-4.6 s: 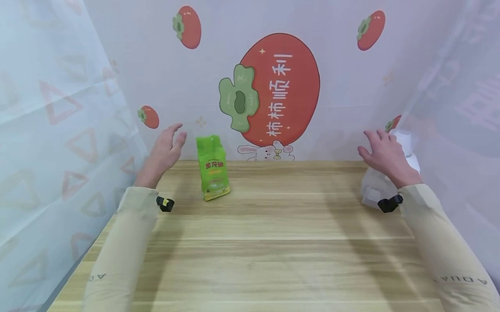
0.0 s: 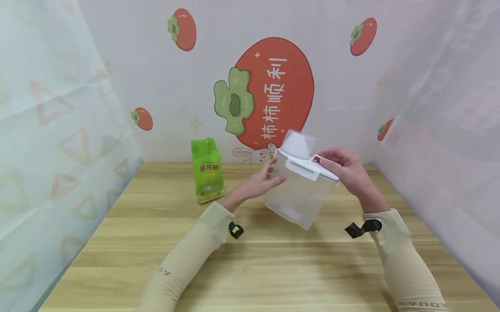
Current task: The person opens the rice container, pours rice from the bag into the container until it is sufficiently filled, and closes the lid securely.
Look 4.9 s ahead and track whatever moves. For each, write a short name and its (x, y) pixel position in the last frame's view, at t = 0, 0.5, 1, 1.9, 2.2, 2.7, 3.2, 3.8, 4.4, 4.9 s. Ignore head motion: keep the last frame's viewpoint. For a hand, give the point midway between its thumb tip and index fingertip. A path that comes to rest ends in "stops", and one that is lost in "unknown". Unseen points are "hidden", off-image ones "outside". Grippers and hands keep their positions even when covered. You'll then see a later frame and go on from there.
clear plastic rice container: (298, 196) (280, 204) (273, 210) (270, 221) stops
white container lid with measuring cup: (306, 164) (286, 171) (277, 181) (271, 193) stops
left hand: (283, 167) (266, 173) (259, 182) (251, 199) (250, 193) (250, 189) stops
right hand: (322, 159) (300, 164) (291, 174) (283, 190) (283, 190) (286, 208) (285, 210) (285, 210) (282, 212) (281, 215)

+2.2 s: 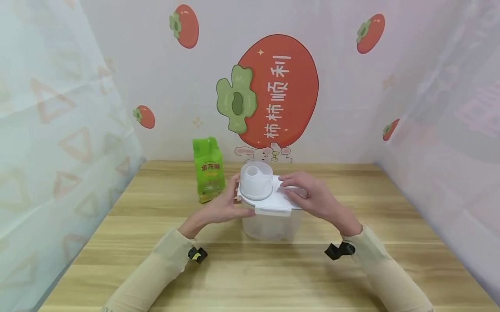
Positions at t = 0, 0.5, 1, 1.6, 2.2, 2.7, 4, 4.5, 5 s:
white container lid with measuring cup: (272, 195) (272, 194) (271, 194) (271, 194) (270, 193) (270, 193) (270, 187) stops
left hand: (252, 194) (252, 190) (252, 189) (251, 190) (255, 190) (255, 190) (247, 180) (243, 171) (251, 162)
right hand: (285, 191) (289, 210) (287, 211) (287, 211) (284, 214) (283, 216) (300, 193) stops

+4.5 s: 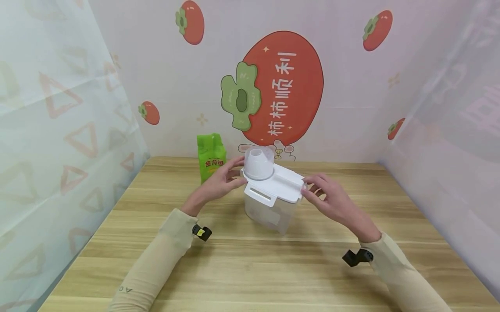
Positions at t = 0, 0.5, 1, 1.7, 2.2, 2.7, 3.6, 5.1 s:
clear plastic rice container: (270, 212) (270, 212) (269, 213) (270, 213) (269, 214) (270, 214) (269, 215) (264, 224)
left hand: (247, 168) (255, 159) (256, 159) (257, 160) (257, 160) (257, 159) (254, 182) (269, 190)

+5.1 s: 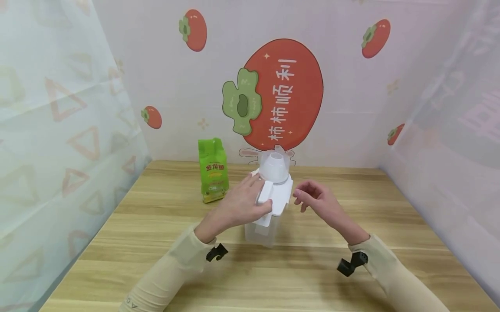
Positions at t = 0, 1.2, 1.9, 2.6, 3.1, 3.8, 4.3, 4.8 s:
left hand: (269, 193) (268, 185) (268, 186) (268, 185) (268, 185) (268, 187) (265, 188) (260, 186)
right hand: (295, 194) (296, 196) (296, 198) (296, 199) (298, 198) (299, 200) (308, 189) (301, 191)

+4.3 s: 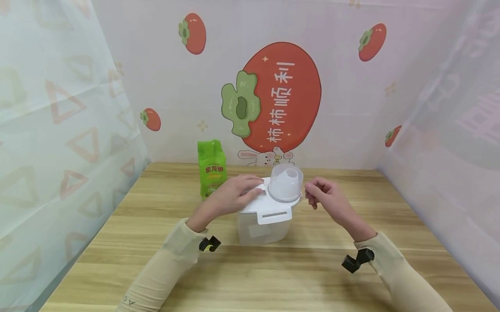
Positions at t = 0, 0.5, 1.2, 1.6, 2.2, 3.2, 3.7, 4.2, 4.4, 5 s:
left hand: (264, 190) (259, 187) (257, 182) (257, 182) (257, 182) (247, 173) (233, 175) (237, 194) (240, 193) (249, 201)
right hand: (306, 190) (299, 192) (295, 200) (295, 200) (295, 201) (297, 198) (298, 196) (296, 180) (294, 178) (283, 179)

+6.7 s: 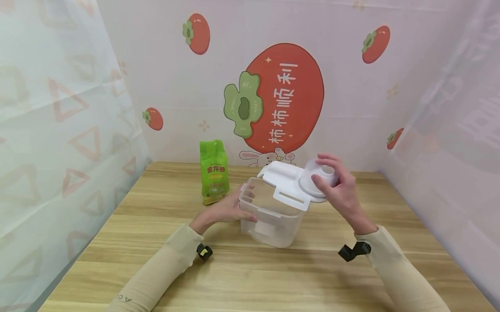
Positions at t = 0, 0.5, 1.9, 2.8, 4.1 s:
white container lid with measuring cup: (298, 182) (314, 174) (332, 185) (334, 192) (331, 192)
right hand: (317, 171) (333, 159) (340, 172) (341, 182) (323, 193)

